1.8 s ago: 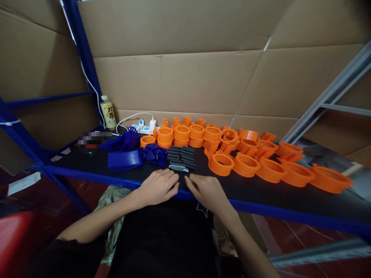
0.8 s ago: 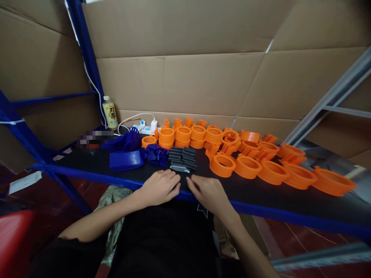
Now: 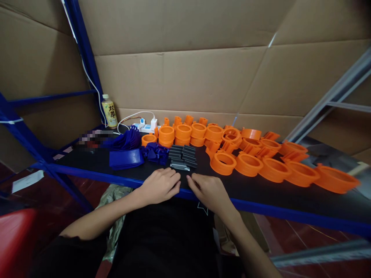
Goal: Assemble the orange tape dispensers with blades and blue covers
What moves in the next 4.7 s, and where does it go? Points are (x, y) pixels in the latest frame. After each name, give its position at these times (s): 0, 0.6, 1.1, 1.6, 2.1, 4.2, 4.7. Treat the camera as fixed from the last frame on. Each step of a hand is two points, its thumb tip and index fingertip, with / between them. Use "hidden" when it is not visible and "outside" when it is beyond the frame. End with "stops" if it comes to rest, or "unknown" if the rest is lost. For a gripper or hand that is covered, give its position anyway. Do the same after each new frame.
orange tape dispenser body: (336, 180) (336, 180) (336, 180) (336, 180) (336, 180) (256, 150) (164, 183)
left hand: (179, 183)/(175, 184) (179, 183)/(175, 184) (179, 183)/(175, 184) (179, 183)/(175, 184) (179, 183)/(175, 184) (180, 174)/(186, 162) (163, 154)/(168, 155)
right hand: (188, 178)/(195, 187) (189, 177)/(195, 186) (189, 178)/(195, 186) (188, 178)/(196, 187) (189, 178)/(196, 187) (270, 169)/(271, 160) (190, 162)/(187, 165)

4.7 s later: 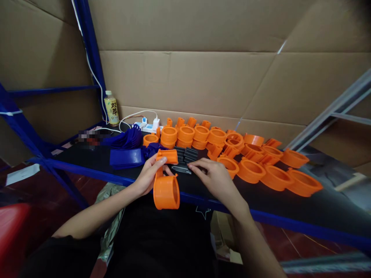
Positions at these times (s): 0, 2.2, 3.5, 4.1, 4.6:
orange tape dispenser body: (166, 185) (173, 196) stops
serrated metal blade: (181, 168) (177, 161) (177, 160) (174, 159) (172, 158)
black plastic insert: hidden hidden (196, 159) (179, 160) (172, 162)
left hand: (166, 155)/(170, 157) (178, 167)/(180, 165) (176, 164)/(179, 164) (176, 163)/(178, 163) (174, 164)/(174, 161)
right hand: (192, 165)/(189, 167) (189, 159)/(186, 155) (196, 157)/(196, 155) (188, 165)/(187, 159) (182, 166)/(177, 161)

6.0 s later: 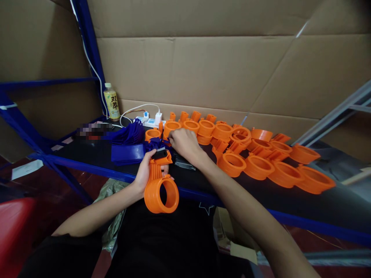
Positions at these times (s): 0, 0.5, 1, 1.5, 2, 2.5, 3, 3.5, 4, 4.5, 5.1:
orange tape dispenser body: (161, 188) (165, 195) (162, 205) (167, 199) (176, 203) (173, 205) (175, 205) (188, 197) (171, 185) (176, 182) (160, 177)
serrated metal blade: hidden (168, 153) (170, 154) (171, 156) (173, 157) (172, 157) (173, 156) (174, 147) (161, 142) hidden hidden
black plastic insert: (159, 154) (166, 159) (172, 163) (170, 161) (173, 161) (172, 163) (172, 162) (175, 152) (163, 147) hidden hidden
small blue end cap: hidden (177, 153) (185, 164) (192, 163) (183, 163) (184, 167) (183, 164) (186, 152) (174, 152) hidden hidden
left hand: (156, 150)/(168, 159) (162, 152)/(171, 149) (168, 156)/(179, 171) (166, 155)/(178, 165) (178, 168)/(177, 161) (180, 173)/(177, 163) (178, 179)/(180, 158) (170, 159)/(181, 149) (155, 146)/(174, 150) (158, 149)/(176, 144) (160, 144)/(174, 149)
right hand: (173, 138)/(172, 139) (181, 151)/(177, 147) (186, 170)/(179, 157) (194, 167)/(189, 152) (188, 169)/(183, 154) (187, 174)/(183, 159) (188, 174)/(186, 167) (194, 163)/(188, 156) (190, 190)/(182, 175) (185, 177)/(177, 169) (132, 121)/(134, 121)

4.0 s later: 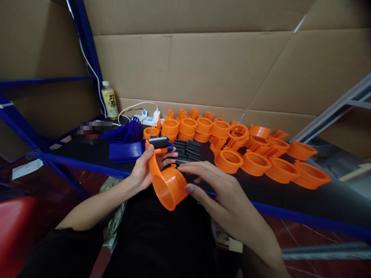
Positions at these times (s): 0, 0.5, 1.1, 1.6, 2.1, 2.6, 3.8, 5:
orange tape dispenser body: (167, 181) (172, 177) (157, 174) (161, 170) (161, 169) (163, 169) (176, 159) (178, 181)
small blue end cap: (170, 148) hidden hidden hidden hidden hidden (164, 140) (167, 154)
blue dispenser cover: hidden hidden hidden (111, 132) (111, 131) (105, 108) (199, 120) (192, 159)
left hand: (151, 142)/(170, 146) (154, 145)/(173, 140) (157, 141)/(171, 146) (155, 141)/(169, 145) (155, 142)/(169, 146) (153, 141)/(163, 139) (170, 134)/(173, 133) (168, 145)/(175, 151)
right hand: (185, 184)/(178, 170) (181, 173)/(173, 165) (129, 118)/(131, 119) (115, 124)/(113, 119) (114, 120)/(112, 122) (120, 99)/(112, 101) (220, 115)/(214, 119) (190, 164)/(190, 142)

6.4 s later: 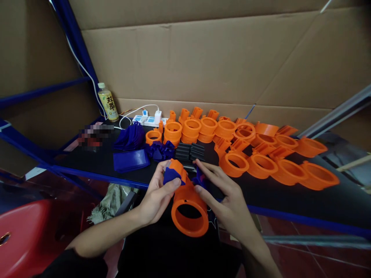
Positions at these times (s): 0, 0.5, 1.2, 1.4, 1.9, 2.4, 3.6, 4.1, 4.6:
orange tape dispenser body: (188, 205) (190, 208) (185, 201) (185, 202) (184, 200) (175, 205) hidden (344, 174) (339, 174)
orange tape dispenser body: (318, 175) (318, 175) (318, 175) (318, 175) (318, 175) (318, 175) (318, 175) (318, 175) (281, 185)
serrated metal blade: hidden hidden (172, 184) (172, 187) (174, 188) (193, 200) hidden hidden hidden
small blue end cap: (172, 176) (174, 179) (173, 204) (173, 208) (172, 208) (190, 212) hidden hidden hidden
blue dispenser cover: (200, 180) (196, 186) (197, 205) (197, 208) (195, 209) (179, 206) hidden (322, 157) (318, 157)
left hand: (180, 180)/(174, 165) (182, 183)/(176, 165) (183, 216)/(177, 171) (186, 227)/(181, 174) (191, 227)/(186, 174) (197, 230)/(198, 179) (181, 180)/(188, 181) (184, 179)/(188, 180) (184, 180)/(189, 182)
right hand: (194, 185)/(195, 159) (189, 190)/(185, 166) (196, 188)/(196, 180) (197, 189)/(196, 184) (194, 186)/(195, 184) (194, 224)/(188, 188) unknown

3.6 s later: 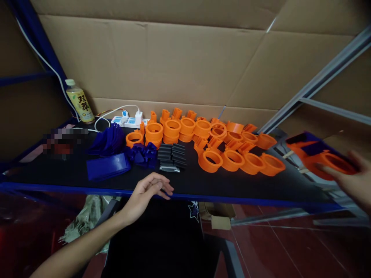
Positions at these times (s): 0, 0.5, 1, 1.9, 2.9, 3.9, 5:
orange tape dispenser body: (272, 164) (272, 164) (233, 183) (172, 211) (154, 203) (155, 206) (156, 202)
serrated metal blade: hidden hidden hidden (176, 169) (171, 168) (159, 165) (156, 162)
left hand: (163, 182)/(169, 182) (166, 180)/(170, 181) (166, 182)/(171, 182) (159, 183)/(174, 175) (154, 171)/(160, 173) (158, 173)/(165, 172) (154, 169)/(161, 170)

